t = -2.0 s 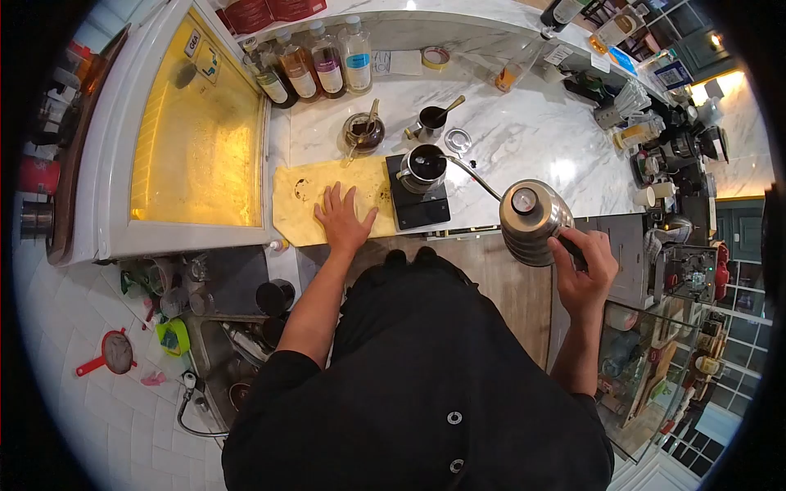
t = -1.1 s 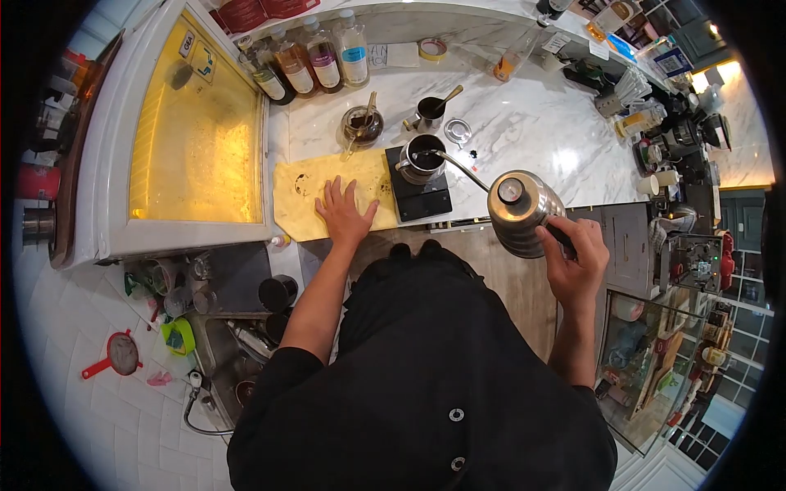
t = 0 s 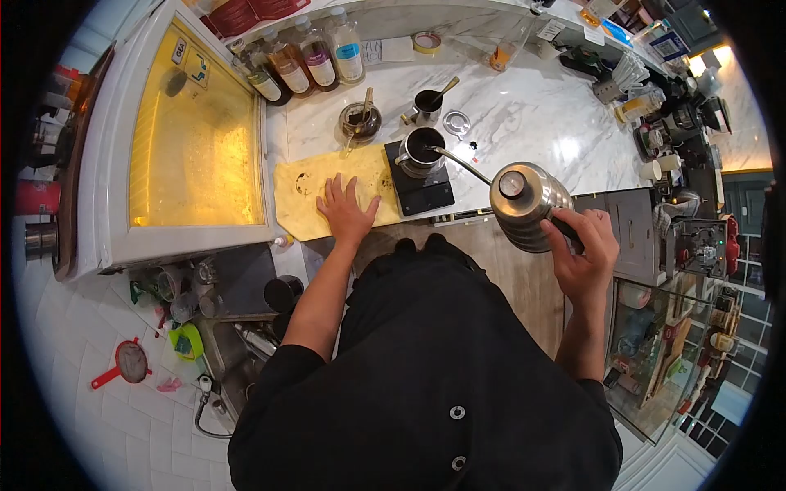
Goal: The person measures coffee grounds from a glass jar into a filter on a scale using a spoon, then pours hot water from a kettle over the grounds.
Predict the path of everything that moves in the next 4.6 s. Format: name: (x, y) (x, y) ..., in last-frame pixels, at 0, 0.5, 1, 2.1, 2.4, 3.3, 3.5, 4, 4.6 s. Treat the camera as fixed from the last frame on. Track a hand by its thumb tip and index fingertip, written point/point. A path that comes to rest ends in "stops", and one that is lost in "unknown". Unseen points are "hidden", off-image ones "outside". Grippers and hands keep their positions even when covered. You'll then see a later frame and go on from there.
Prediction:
steel gooseneck kettle: (529, 206) (539, 201) (521, 208) (516, 200) (516, 191) (516, 194) (525, 197) (518, 202) (521, 205)
right hand: (547, 225)/(558, 216) (558, 219)/(569, 209) (536, 219)/(543, 212) (532, 210)/(540, 201) (534, 199)/(542, 189) (535, 202)/(545, 192) (543, 205)/(553, 195) (537, 210)/(546, 199) (538, 214)/(547, 203)

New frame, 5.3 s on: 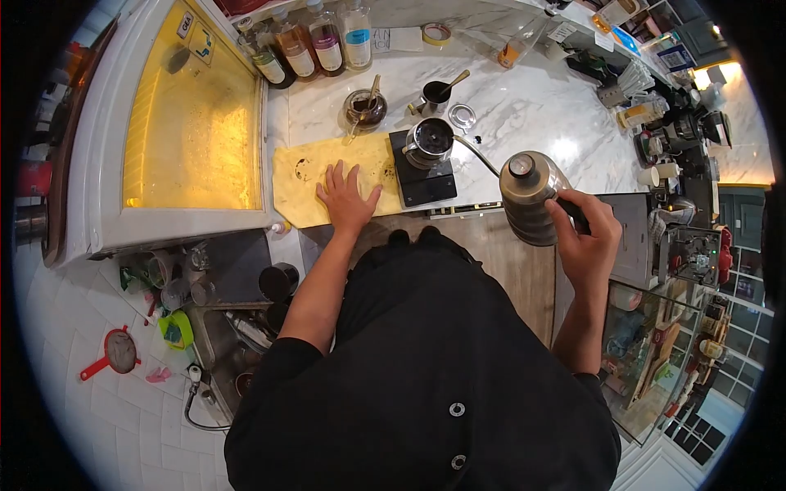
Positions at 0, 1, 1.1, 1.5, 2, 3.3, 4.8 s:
steel gooseneck kettle: (534, 196) (523, 201) (519, 201) (529, 200) (522, 193) (527, 193) (531, 191)

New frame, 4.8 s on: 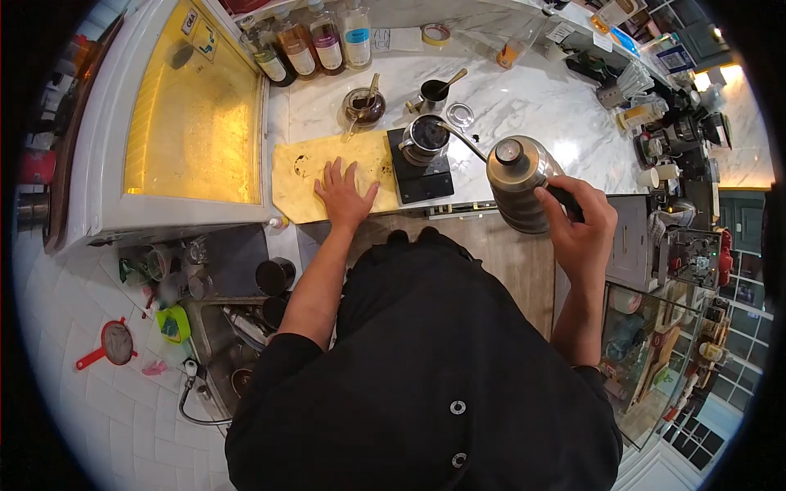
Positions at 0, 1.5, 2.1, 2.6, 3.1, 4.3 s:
steel gooseneck kettle: (523, 183) (510, 188) (479, 206) (383, 207) (317, 165) (316, 169)
left hand: (375, 186)/(354, 164) (375, 185)/(353, 167) (378, 266)/(357, 258) (354, 304)/(343, 299) (342, 319)/(333, 315) (374, 266)/(362, 257)
right hand: (541, 194)/(553, 183) (561, 198)/(570, 188) (531, 212)/(537, 202) (425, 211)/(426, 201) (327, 171)/(332, 165) (457, 164)/(464, 149)

